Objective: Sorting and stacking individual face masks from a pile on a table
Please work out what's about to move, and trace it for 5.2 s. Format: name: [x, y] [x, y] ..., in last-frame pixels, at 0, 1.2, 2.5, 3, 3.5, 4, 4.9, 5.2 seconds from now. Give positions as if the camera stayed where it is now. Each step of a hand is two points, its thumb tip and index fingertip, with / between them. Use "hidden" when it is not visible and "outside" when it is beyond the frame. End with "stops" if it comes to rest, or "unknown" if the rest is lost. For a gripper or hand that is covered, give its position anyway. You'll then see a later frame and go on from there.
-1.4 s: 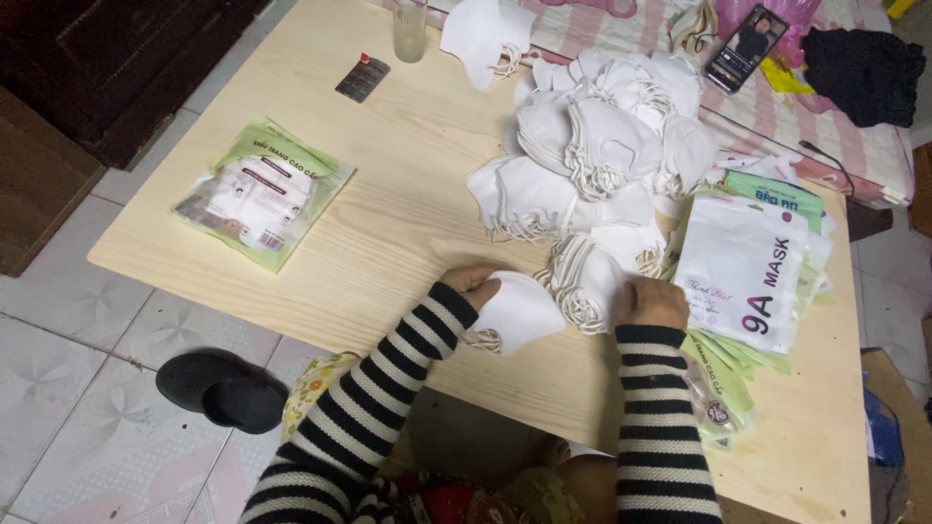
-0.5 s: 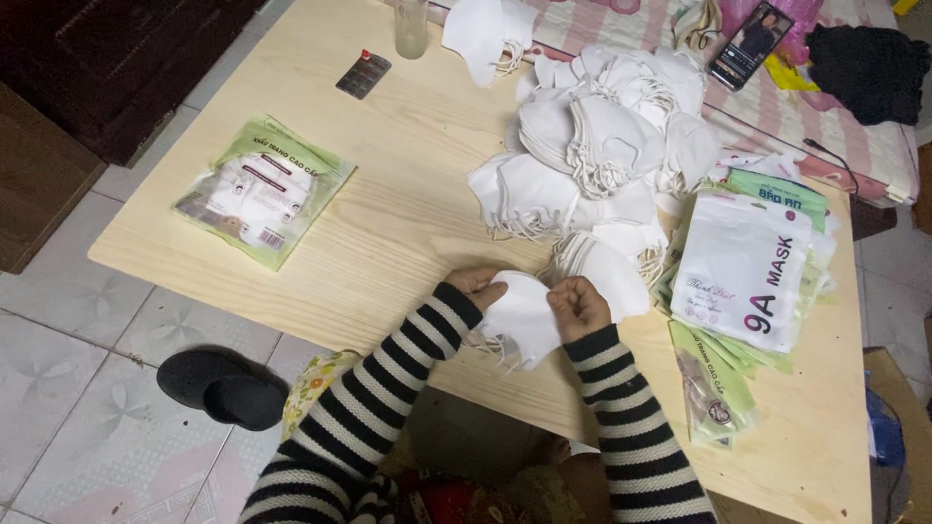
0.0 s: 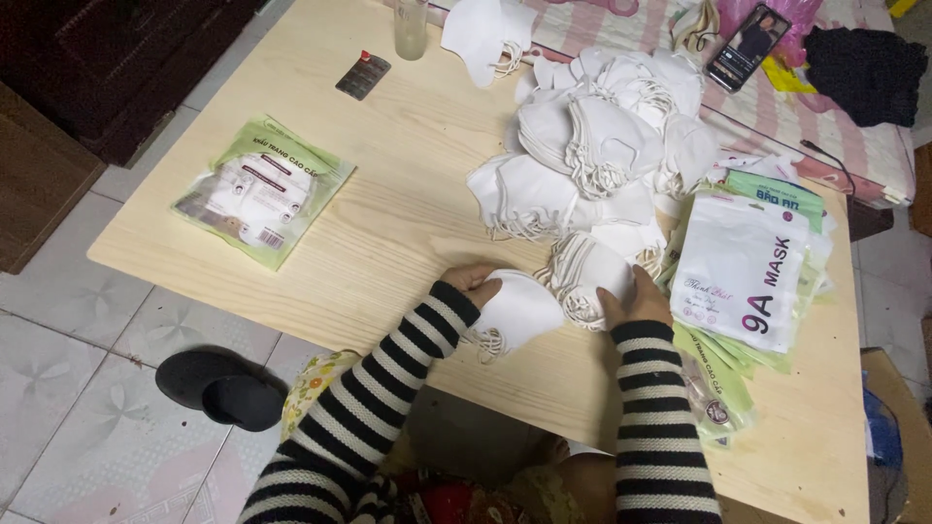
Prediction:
white face mask: [606, 277] [535, 311] hidden hidden hidden hidden hidden hidden
white face mask: hidden [604, 272] [601, 277] [537, 309] [519, 313] hidden hidden hidden
white face mask: hidden hidden hidden [605, 273] [605, 273] [601, 274] [596, 285] [546, 308]
right hand: [600, 290]/[636, 267] [552, 299]/[558, 299] [625, 279]/[632, 273] [562, 297]/[567, 294] [541, 296]/[547, 290] [595, 290]/[632, 269] [617, 281]/[629, 277] [565, 293]/[577, 288]

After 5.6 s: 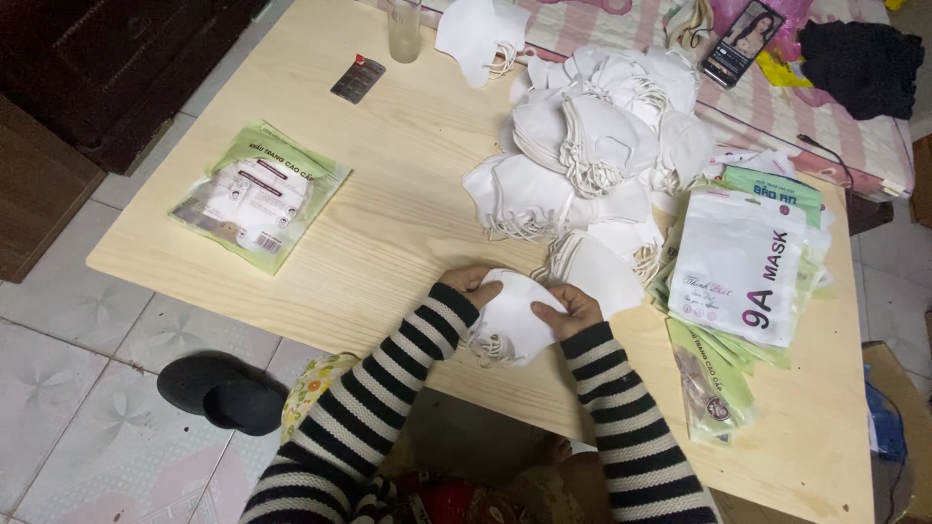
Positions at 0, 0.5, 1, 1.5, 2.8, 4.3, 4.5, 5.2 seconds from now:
stack of white face masks: [508, 320] [517, 315] [517, 314] [502, 313] [535, 320] [522, 307] [511, 312] [518, 315]
white face mask: [601, 272] [595, 273] [597, 276] [554, 310] hidden hidden hidden hidden
white face mask: hidden hidden hidden [600, 266] [596, 274] [615, 279] [595, 293] [532, 322]
left hand: [505, 282]/[503, 270] [501, 283]/[504, 272] [501, 282]/[504, 270] [502, 277]/[502, 266] [510, 298]/[524, 294] [516, 278]/[516, 273] [515, 267]/[511, 275] [507, 285]/[501, 284]
right hand: [532, 305]/[544, 300] [588, 288]/[625, 264] [598, 283]/[618, 273] [577, 292]/[578, 289] [598, 291]/[626, 268] [659, 267]/[662, 269] [632, 279]/[639, 273] [594, 275]/[611, 264]

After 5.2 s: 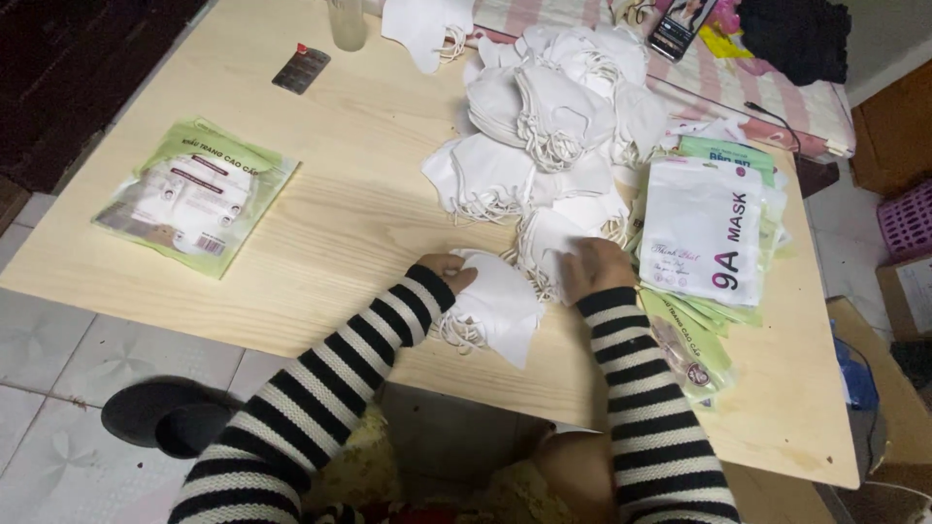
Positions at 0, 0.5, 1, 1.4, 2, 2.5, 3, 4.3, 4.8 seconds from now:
stack of white face masks: [488, 301] [487, 298] [486, 294] [488, 308] [473, 306] [460, 290] [486, 265] [487, 287] [488, 286]
white face mask: [502, 306] [500, 301] [499, 300] [512, 340] [510, 331] [490, 307] [507, 312] hidden hidden
white face mask: [559, 240] [563, 249] [573, 251] [511, 284] [484, 262] [464, 237] [497, 251] hidden hidden
left hand: [474, 270]/[468, 271] [466, 260]/[448, 233] [462, 249]/[467, 243] [467, 244]/[476, 244] [445, 223]/[453, 224] [418, 213]/[426, 211] [464, 235]/[470, 224] [465, 243]/[469, 242] [464, 245]/[470, 243]
right hand: [562, 251]/[578, 238] [576, 264]/[599, 241] [619, 240]/[618, 237] [552, 253]/[551, 249] [529, 297]/[540, 285] [505, 342]/[502, 316] [550, 303]/[538, 295] [564, 275]/[591, 240] [558, 277]/[581, 253]

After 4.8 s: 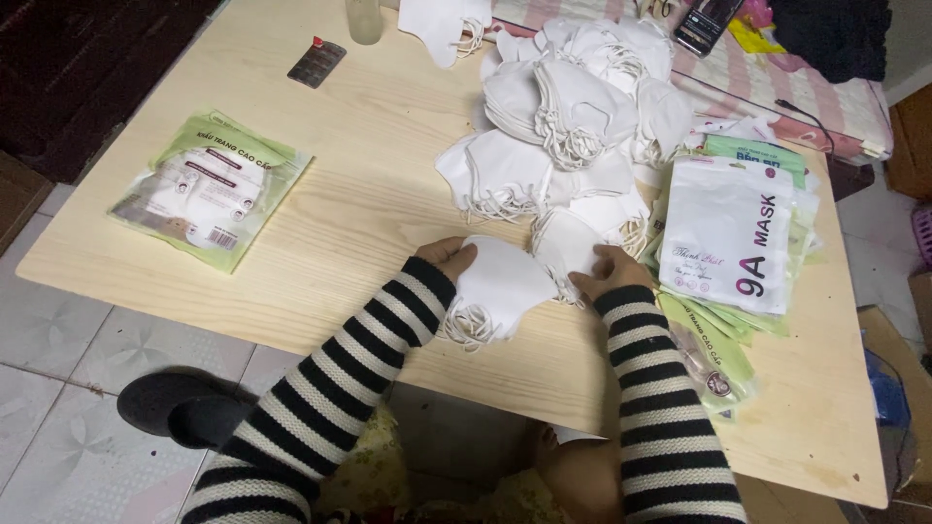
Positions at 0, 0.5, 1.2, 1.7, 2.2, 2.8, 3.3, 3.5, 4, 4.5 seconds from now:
stack of white face masks: [498, 287] [497, 287] [495, 288] [494, 288] [492, 287] [484, 294] [485, 302] [485, 294] stops
white face mask: [572, 249] [571, 249] [569, 250] [573, 251] [594, 246] [538, 269] [509, 265] [539, 260] [512, 285] [514, 279]
right hand: [571, 278]/[596, 254] [571, 278]/[595, 253] [570, 276]/[589, 257] [579, 266]/[603, 244] [636, 240]/[644, 231] [569, 256]/[569, 251] [549, 258]/[551, 257] [585, 247]/[590, 244] [551, 266]/[556, 260] [554, 257]/[560, 251]

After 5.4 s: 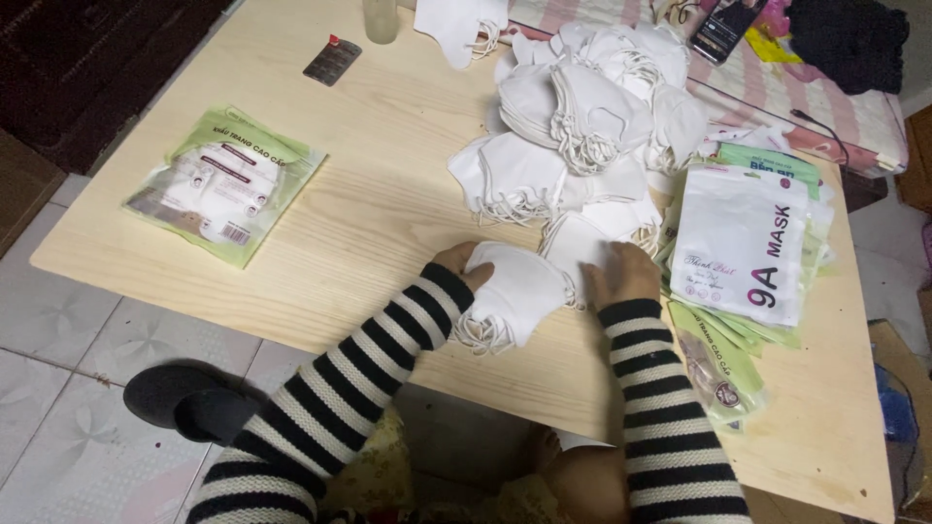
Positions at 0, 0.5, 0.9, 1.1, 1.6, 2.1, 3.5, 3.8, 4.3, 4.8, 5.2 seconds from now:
white face mask: [580, 250] [581, 252] [600, 250] [581, 255] [513, 290] hidden hidden hidden hidden hidden hidden
white face mask: hidden hidden hidden hidden [586, 244] [580, 252] [565, 271] [520, 291] hidden hidden hidden
white face mask: hidden hidden hidden hidden hidden hidden hidden [586, 244] [579, 253] [579, 253] [615, 247]
left hand: [490, 259]/[489, 248] [488, 269]/[504, 245] [493, 268]/[498, 262] [506, 253]/[496, 260] [495, 264]/[485, 267] [496, 256]/[497, 246] [487, 247]/[494, 251] [489, 245]/[495, 250] [491, 253]/[495, 259] stops
right hand: [587, 265]/[611, 244] [585, 274]/[620, 249] [635, 249]/[640, 248] [618, 254]/[622, 251] [554, 276]/[553, 268] [580, 274]/[619, 242] [600, 262]/[603, 256] [554, 275]/[555, 274] [594, 268]/[620, 245] [591, 270]/[606, 261] [657, 247]/[672, 243]

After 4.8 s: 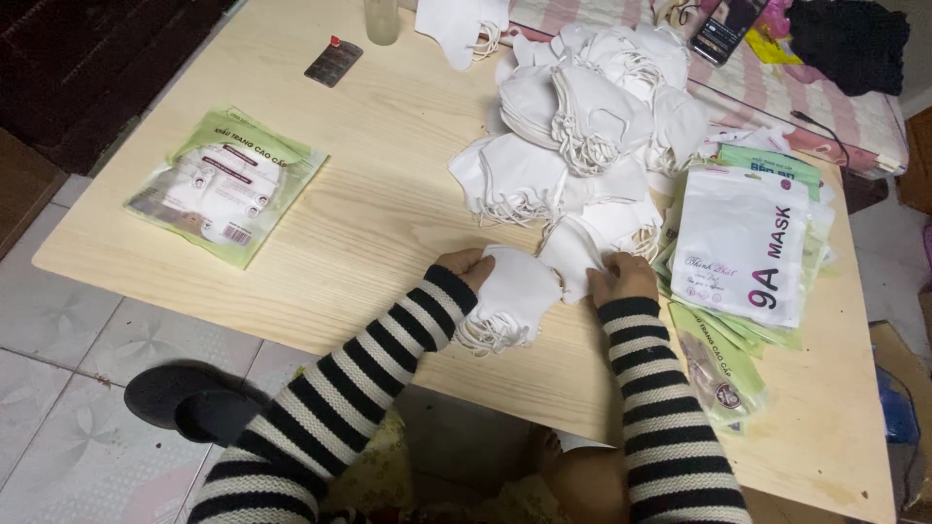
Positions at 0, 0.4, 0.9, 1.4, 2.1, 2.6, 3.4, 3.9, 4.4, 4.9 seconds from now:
stack of white face masks: [510, 295] [510, 297] [505, 300] [511, 303] [510, 304] [514, 300] [509, 305] [530, 308] [535, 322] [519, 305]
white face mask: [580, 253] [616, 247] [537, 290] [522, 293] [523, 294] hidden hidden hidden hidden hidden
white face mask: hidden hidden [578, 241] [578, 241] [578, 241] [576, 250] [534, 291] hidden hidden hidden
small bunch of white face masks: hidden hidden [619, 225] [619, 225] [619, 225] [619, 225] [619, 225] [575, 212] hidden hidden
thick bundle of white face masks: [603, 118] [603, 118] [603, 118] [603, 118] [603, 118] [603, 118] [603, 118] [603, 118] [599, 119] [612, 223]
left hand: [493, 254]/[498, 259] [491, 256]/[496, 260] [489, 250]/[493, 254] [491, 252]/[495, 256] [503, 254]/[499, 257] [493, 264]/[496, 257] [514, 262]/[501, 261] [512, 278]/[491, 236] [516, 269]/[500, 239] [518, 276]/[509, 248]
right hand: [591, 270]/[607, 262] [658, 247]/[672, 243] [571, 274]/[575, 260] [559, 278]/[559, 267] [553, 278]/[552, 266] [584, 276]/[615, 245] [558, 278]/[560, 268] [596, 187]/[600, 178] [585, 152]/[625, 100] [638, 237]/[670, 220]

